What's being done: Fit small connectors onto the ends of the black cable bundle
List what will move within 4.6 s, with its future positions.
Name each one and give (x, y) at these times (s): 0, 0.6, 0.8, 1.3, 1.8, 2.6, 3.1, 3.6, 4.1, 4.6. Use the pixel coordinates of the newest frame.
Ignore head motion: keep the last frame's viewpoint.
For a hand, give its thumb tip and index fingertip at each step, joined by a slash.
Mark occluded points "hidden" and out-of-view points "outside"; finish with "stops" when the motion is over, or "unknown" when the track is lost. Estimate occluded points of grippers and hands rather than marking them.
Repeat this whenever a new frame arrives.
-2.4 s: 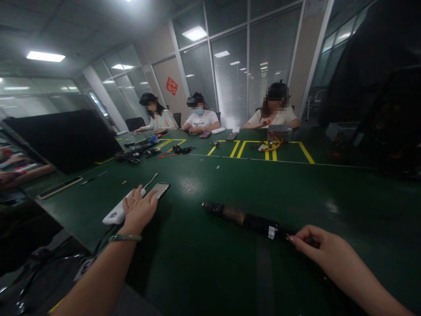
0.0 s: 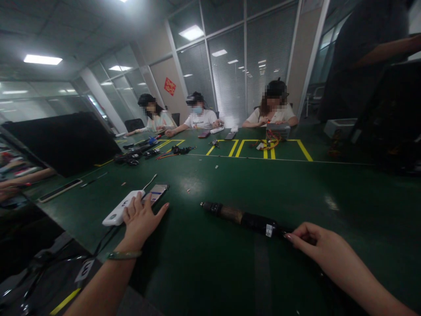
left hand: (165, 204)/(151, 195) (290, 242)/(292, 232) (286, 238)/(288, 234) (286, 239)/(287, 236) (288, 240)/(286, 235) (289, 241)/(287, 234) (286, 238)/(285, 233) stops
right hand: (290, 236)/(292, 242) (290, 235)/(294, 244) (292, 234)/(295, 243) (291, 235)/(294, 243) (292, 237)/(290, 241) (297, 237)/(294, 242) (295, 235)/(291, 239) (295, 236)/(292, 240) (297, 235)/(294, 238) (296, 235)/(295, 231)

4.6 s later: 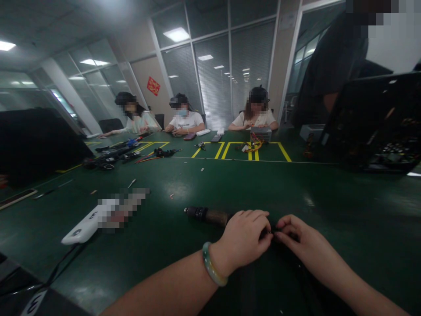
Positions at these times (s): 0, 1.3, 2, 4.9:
black cylindrical cable assembly with white label: (228, 219) (225, 221) (224, 220) (279, 267)
left hand: (272, 237)/(271, 231) (266, 233)/(270, 234) (259, 237)/(279, 226) outside
right hand: (279, 233)/(278, 230) (279, 232)/(272, 221) (273, 231)/(277, 232) outside/(319, 299)

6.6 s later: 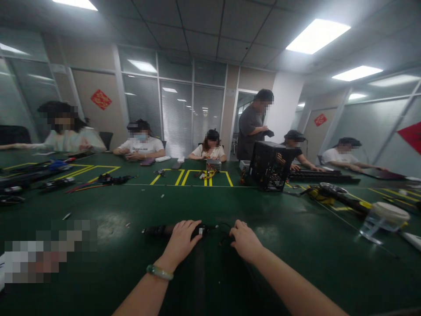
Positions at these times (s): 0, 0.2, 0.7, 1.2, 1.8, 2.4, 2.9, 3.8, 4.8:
black cylindrical cable assembly with white label: (175, 231) (176, 230) (181, 227) stops
left hand: (200, 235)/(201, 222) (201, 233)/(202, 220) (205, 228)/(206, 217) (212, 226)/(214, 223) (211, 228)/(210, 225) stops
right hand: (233, 246)/(228, 238) (227, 248)/(227, 246) (219, 221)/(218, 226) (220, 224)/(219, 226) (217, 227)/(217, 230) (217, 229)/(219, 232) stops

